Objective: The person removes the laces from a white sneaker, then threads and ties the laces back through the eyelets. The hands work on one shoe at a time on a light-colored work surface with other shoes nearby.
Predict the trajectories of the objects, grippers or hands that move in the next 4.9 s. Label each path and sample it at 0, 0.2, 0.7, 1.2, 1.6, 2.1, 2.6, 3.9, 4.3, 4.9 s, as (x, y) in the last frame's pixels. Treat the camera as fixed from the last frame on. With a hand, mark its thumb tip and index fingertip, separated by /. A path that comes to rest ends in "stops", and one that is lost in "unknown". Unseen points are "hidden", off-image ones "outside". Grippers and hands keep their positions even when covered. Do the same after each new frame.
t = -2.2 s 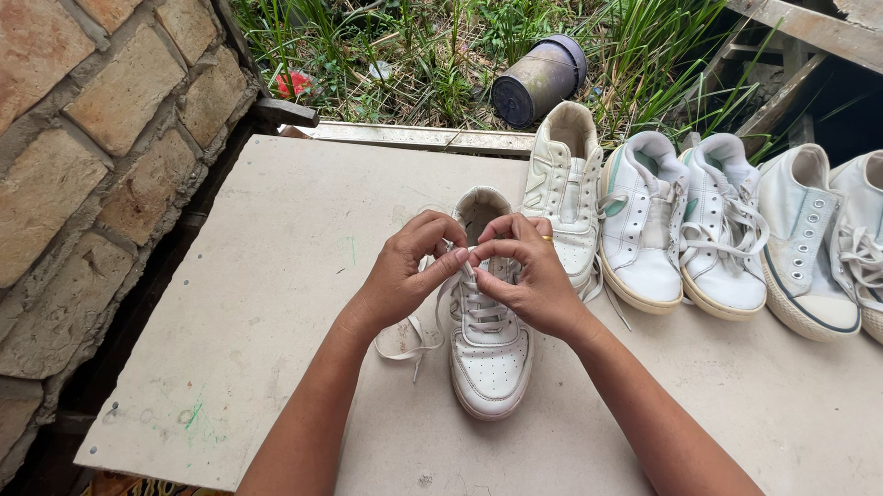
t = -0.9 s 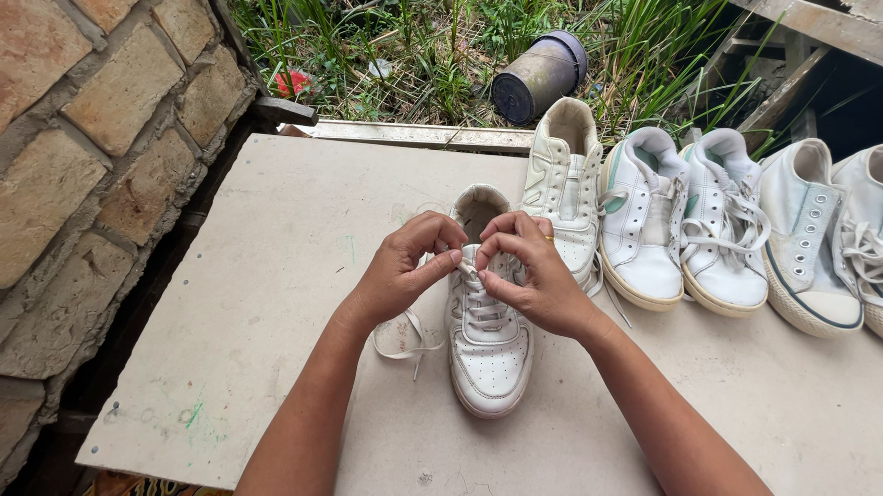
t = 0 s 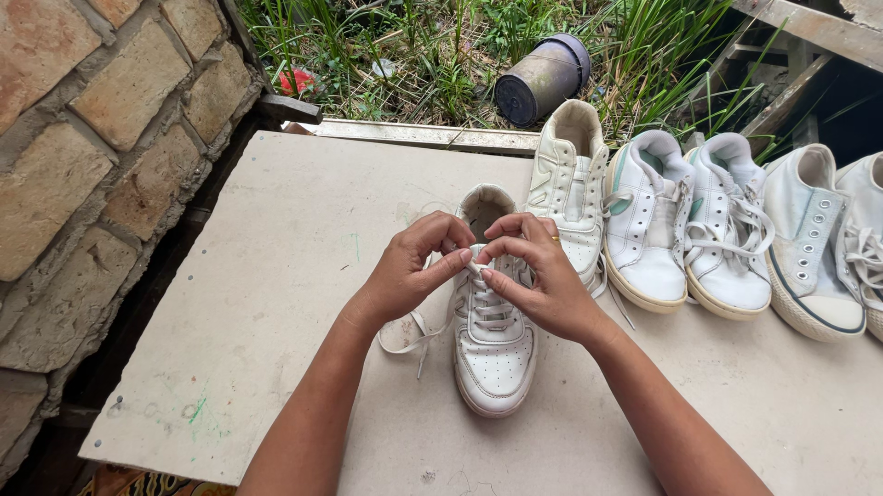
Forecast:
white flat shoelace: (480, 285) (481, 284) (482, 283) (483, 282) (488, 279) (498, 268) (486, 284) (494, 282) (508, 265) (498, 277)
left hand: (473, 254)/(468, 256) (472, 254)/(467, 254) (475, 253)/(468, 254) (474, 253)/(469, 255) (473, 254)/(468, 256) (473, 254)/(469, 257) (472, 254)/(469, 255) (473, 254)/(469, 255) (470, 254)/(468, 257) (509, 304)/(507, 223)
right hand: (484, 279)/(483, 266) (488, 272)/(488, 266) (487, 263)/(486, 260) (490, 265)/(488, 256) (503, 259)/(506, 247) (558, 208)/(564, 203) (490, 276)/(481, 264) (491, 267)/(493, 250) (559, 207)/(566, 207) (518, 264)/(519, 247)

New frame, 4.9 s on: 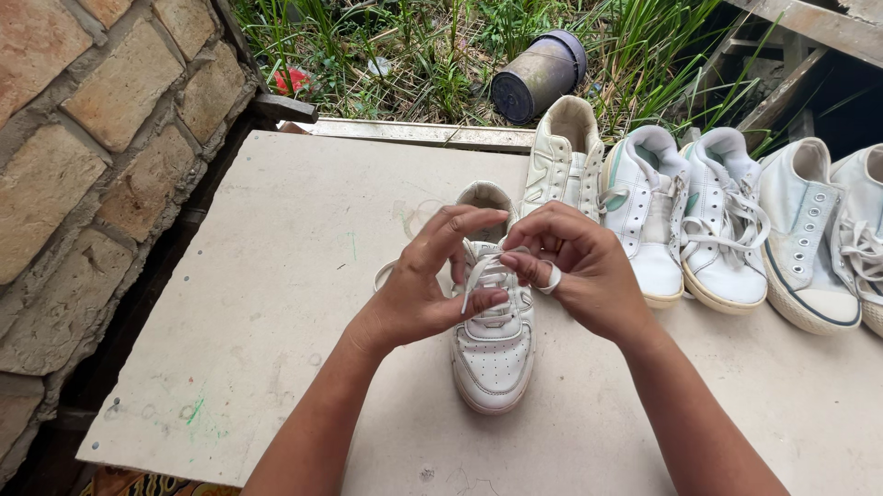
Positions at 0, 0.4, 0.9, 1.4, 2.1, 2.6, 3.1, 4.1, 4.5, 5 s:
left hand: (503, 304)/(499, 223) (490, 254)/(487, 239) (463, 254)/(460, 246) (475, 287)/(469, 278) (473, 285)/(465, 269) (478, 294)/(468, 274) (480, 281)/(467, 266) (478, 292)/(476, 273) (477, 286)/(476, 272) (462, 244)/(457, 234)
right hand: (511, 264)/(512, 246) (515, 256)/(518, 230) (508, 249)/(510, 228) (508, 253)/(505, 234) stops

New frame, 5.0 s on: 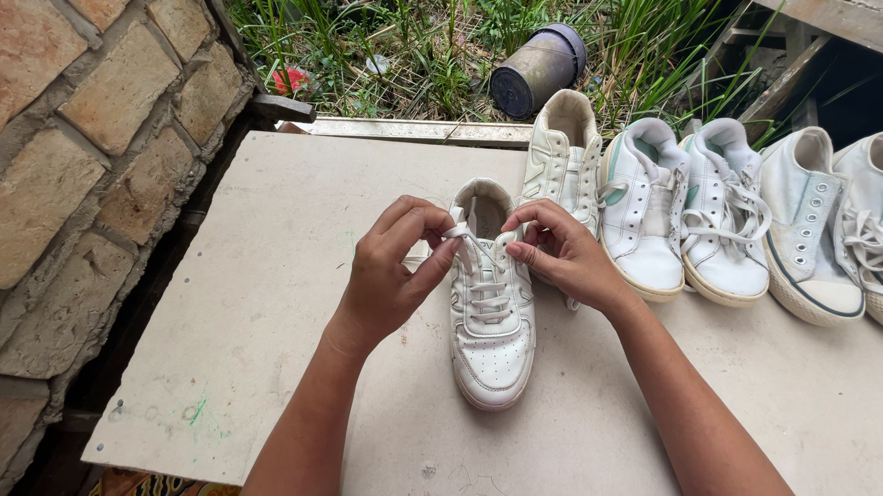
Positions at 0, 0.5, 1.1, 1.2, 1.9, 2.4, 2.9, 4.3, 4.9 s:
white flat shoelace: (473, 266) (482, 278) (473, 261) (475, 265) (483, 278) (476, 262) (500, 253) (497, 280) (499, 280)
left hand: (459, 241)/(453, 230) (474, 285)/(476, 269) (452, 242)/(448, 231) (462, 259)/(460, 242) (473, 289)/(476, 273) (455, 244)/(452, 228) (494, 205)/(501, 190) (498, 275)/(492, 273) (493, 275)/(485, 277)
right hand: (509, 249)/(507, 235) (508, 250)/(507, 233) (506, 250)/(506, 233) (507, 249)/(507, 232) (506, 251)/(505, 234) (507, 250)/(507, 234) (508, 262)/(502, 224) (522, 264)/(526, 250) (520, 266)/(525, 252)

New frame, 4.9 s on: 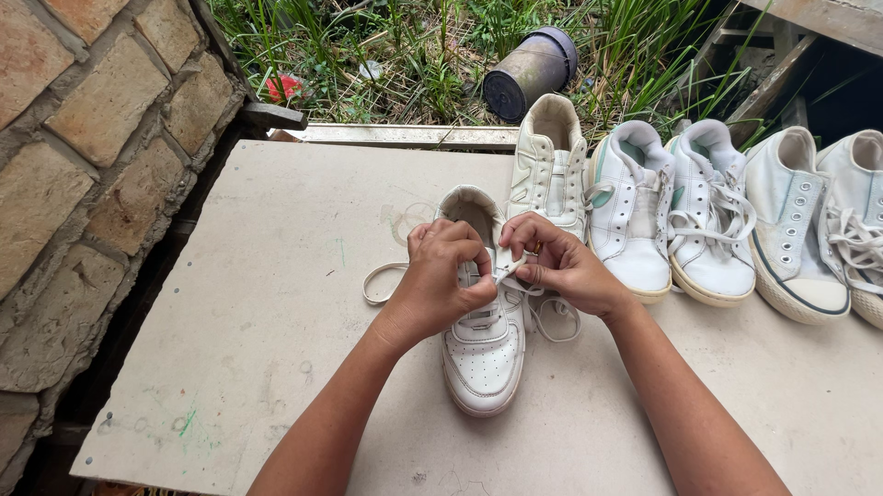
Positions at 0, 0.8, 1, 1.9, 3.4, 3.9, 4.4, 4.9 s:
white flat shoelace: (495, 288) (495, 288) (491, 291) (479, 288) (479, 286) (485, 293) (474, 276) (487, 295)
left hand: (489, 283)/(482, 285) (491, 282)/(482, 272) (478, 257)/(471, 256) (453, 228)/(451, 232) (468, 253)/(465, 220) (481, 272)/(479, 269) (430, 218)/(425, 217) (488, 284)/(485, 277)

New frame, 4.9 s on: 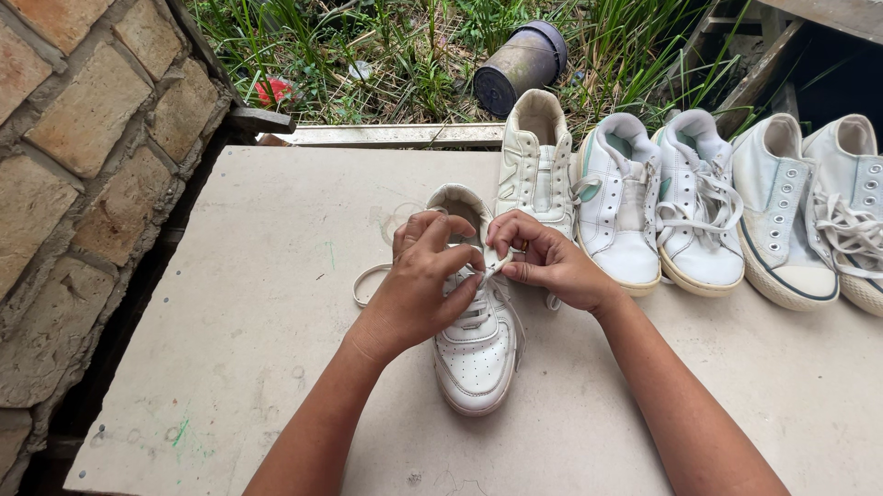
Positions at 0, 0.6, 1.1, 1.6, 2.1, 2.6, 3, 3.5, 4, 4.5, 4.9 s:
white flat shoelace: (476, 292) (460, 270) (473, 286) (466, 281) (458, 282) (467, 298) (468, 299) (468, 301) (474, 297) (472, 304) (490, 296)
left hand: (477, 280)/(473, 274) (428, 223)/(422, 224) (473, 277)/(476, 265) (456, 251)/(452, 248) (431, 215)/(439, 205) (460, 251)/(453, 246) (454, 256)/(453, 247) stops
right hand: (501, 274)/(504, 261) (500, 274)/(504, 261) (501, 273)/(505, 260) (501, 273)/(503, 260) (494, 268)/(492, 252) (487, 289)/(495, 275) (485, 294)/(474, 287) (491, 299)/(481, 290) (497, 284)/(500, 277) (489, 300)/(496, 296) (544, 294)/(557, 295)

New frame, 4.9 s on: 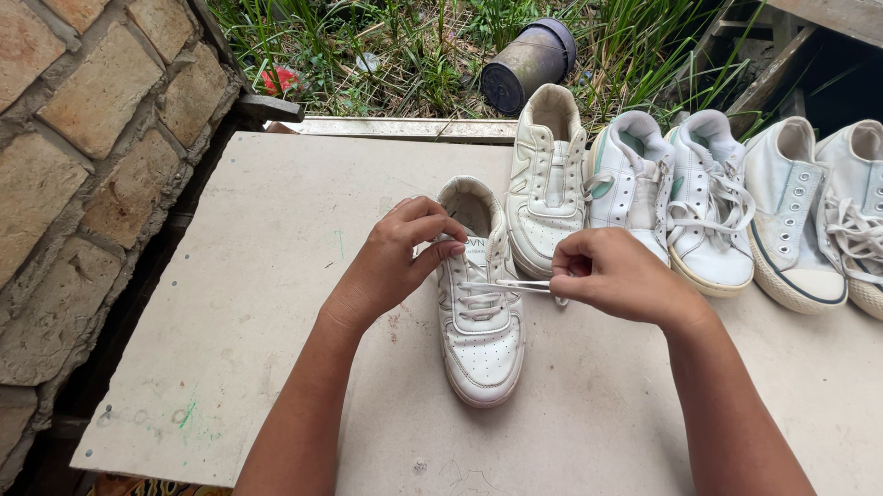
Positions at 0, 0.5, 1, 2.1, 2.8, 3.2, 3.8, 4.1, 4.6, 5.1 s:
white flat shoelace: (499, 288) (483, 295) (512, 283) (485, 290) (513, 281) (489, 292) (502, 289) (524, 274) (492, 283) (491, 278)
right hand: (554, 287)/(567, 289) (500, 290)/(503, 283) (564, 252)/(576, 248) (503, 289)/(501, 278) (555, 250)/(555, 242) (501, 296)/(498, 274) (532, 281)/(538, 269) (570, 253)/(578, 240) (506, 288)/(506, 270) (506, 291)/(501, 269)

